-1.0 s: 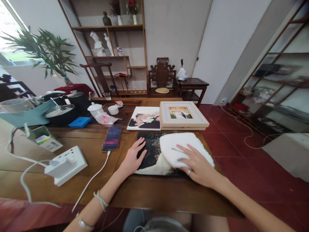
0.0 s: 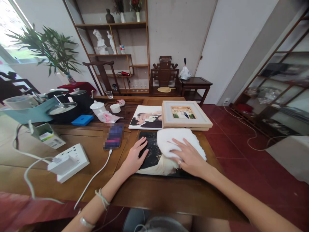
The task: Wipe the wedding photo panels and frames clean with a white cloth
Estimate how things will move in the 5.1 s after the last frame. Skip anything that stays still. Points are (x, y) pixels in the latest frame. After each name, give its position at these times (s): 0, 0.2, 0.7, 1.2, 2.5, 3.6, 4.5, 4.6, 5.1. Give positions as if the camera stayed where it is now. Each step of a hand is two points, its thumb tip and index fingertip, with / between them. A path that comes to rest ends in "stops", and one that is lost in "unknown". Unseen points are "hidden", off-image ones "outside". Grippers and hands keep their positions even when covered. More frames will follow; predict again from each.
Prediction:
folded white cloth: (180, 143) (177, 138) (177, 170) (170, 143) (173, 156) (182, 149) (190, 139) (190, 138) (195, 168)
right hand: (173, 157)/(167, 154) (169, 148)/(164, 144) (176, 200)/(166, 198) (159, 158)/(155, 153) (167, 176)/(158, 170) (172, 155)/(167, 149) (187, 150)/(180, 146) (186, 149)/(178, 146) (200, 196)/(192, 197)

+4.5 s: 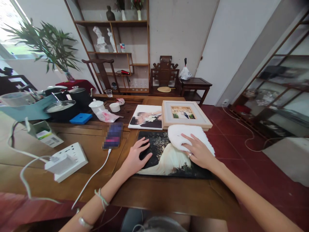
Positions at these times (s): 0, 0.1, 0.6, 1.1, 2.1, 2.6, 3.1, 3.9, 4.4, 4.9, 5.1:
folded white cloth: (190, 139) (190, 139) (195, 168) (188, 142) (185, 144) (184, 154) (183, 152) (174, 141) (177, 159) (172, 153) (177, 172)
left hand: (151, 153)/(152, 145) (151, 153)/(152, 145) (151, 152)/(152, 145) (150, 152)/(152, 143) (150, 150)/(151, 142) (150, 151)/(151, 142) (149, 151)/(151, 142) (150, 151)/(151, 143) (148, 149)/(152, 141) stops
right hand: (187, 150)/(180, 147) (186, 150)/(178, 146) (200, 197)/(191, 198) (183, 154)/(176, 151) (182, 157)/(172, 154) (180, 172)/(171, 168) (185, 173)/(172, 169) (170, 155)/(160, 149) (177, 181)/(162, 176) (168, 173)/(156, 167) (175, 204)/(165, 201)

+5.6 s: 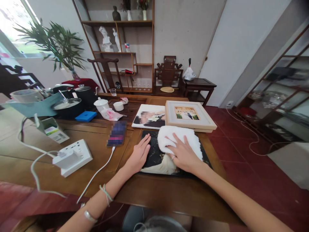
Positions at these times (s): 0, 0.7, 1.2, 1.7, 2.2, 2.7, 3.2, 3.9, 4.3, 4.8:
folded white cloth: (179, 142) (196, 160) (160, 136) (192, 149) (191, 143) (195, 157) (191, 150) (186, 141) (191, 168) (182, 142)
left hand: (149, 146)/(153, 137) (152, 149)/(156, 144) (151, 150)/(157, 146) (152, 149)/(156, 144) stops
right hand: (172, 153)/(163, 147) (196, 180)/(183, 176) (151, 138)/(146, 135) (198, 162)/(189, 167) (182, 155)/(181, 156) (189, 178)/(186, 180) (183, 168)/(180, 170) (179, 154)/(172, 151) (188, 196)/(179, 190) (172, 155)/(169, 152)

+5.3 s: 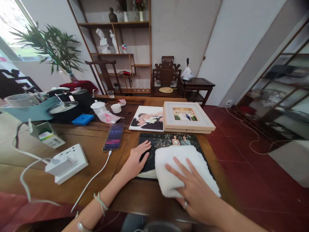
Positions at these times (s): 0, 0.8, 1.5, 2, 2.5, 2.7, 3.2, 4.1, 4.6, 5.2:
folded white cloth: (184, 169) (182, 178) (172, 146) (182, 160) (163, 155) (174, 169) (180, 144) (197, 149) (193, 154) (188, 142)
left hand: (148, 153)/(153, 147) (149, 153)/(153, 147) (149, 153)/(154, 147) (149, 153)/(154, 147) (139, 150)/(143, 136) (146, 150)/(149, 142) (150, 154)/(152, 146) stops
right hand: (177, 198)/(172, 194) (174, 211)/(171, 207) (161, 162)/(157, 158) (172, 176)/(163, 172) (150, 180)/(148, 177) (167, 197)/(163, 195) (169, 153)/(165, 149) (200, 165)/(194, 170) (192, 175)/(183, 175) (180, 158)/(174, 155)

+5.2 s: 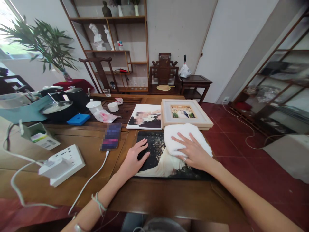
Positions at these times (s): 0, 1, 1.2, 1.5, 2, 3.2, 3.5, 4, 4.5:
folded white cloth: (186, 140) (181, 139) (183, 149) (183, 171) (174, 139) (174, 152) (177, 165) (162, 142) (179, 169)
right hand: (179, 155)/(173, 153) (172, 152)/(167, 149) (176, 167)/(168, 167) (180, 203)/(172, 201) (164, 154)/(159, 151) (164, 172)/(158, 169) (169, 192)/(163, 188) (153, 158)/(146, 154) (177, 196)/(166, 194)

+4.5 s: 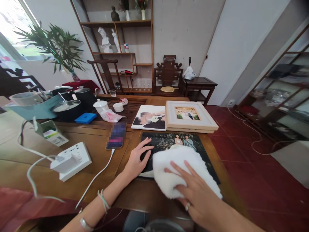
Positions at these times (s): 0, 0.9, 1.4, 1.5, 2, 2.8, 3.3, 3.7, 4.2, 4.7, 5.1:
folded white cloth: (183, 170) (181, 141) (195, 144) (193, 142) (197, 171) (194, 165) (185, 149) (182, 162) (174, 144) (178, 176) (174, 143)
left hand: (150, 151)/(155, 148) (153, 154)/(157, 150) (152, 152)/(155, 147) (152, 152)/(155, 147) (154, 152)/(152, 142) (153, 152)/(152, 142) unknown
right hand: (181, 197)/(170, 194) (176, 151)/(170, 148) (192, 160)/(184, 159) (189, 158)/(181, 155) (199, 200)/(195, 203) (191, 185)/(183, 185) (181, 166)/(171, 163) (174, 185)/(165, 182) (166, 159)/(159, 154) (168, 209)/(167, 208) (165, 156)/(159, 151)

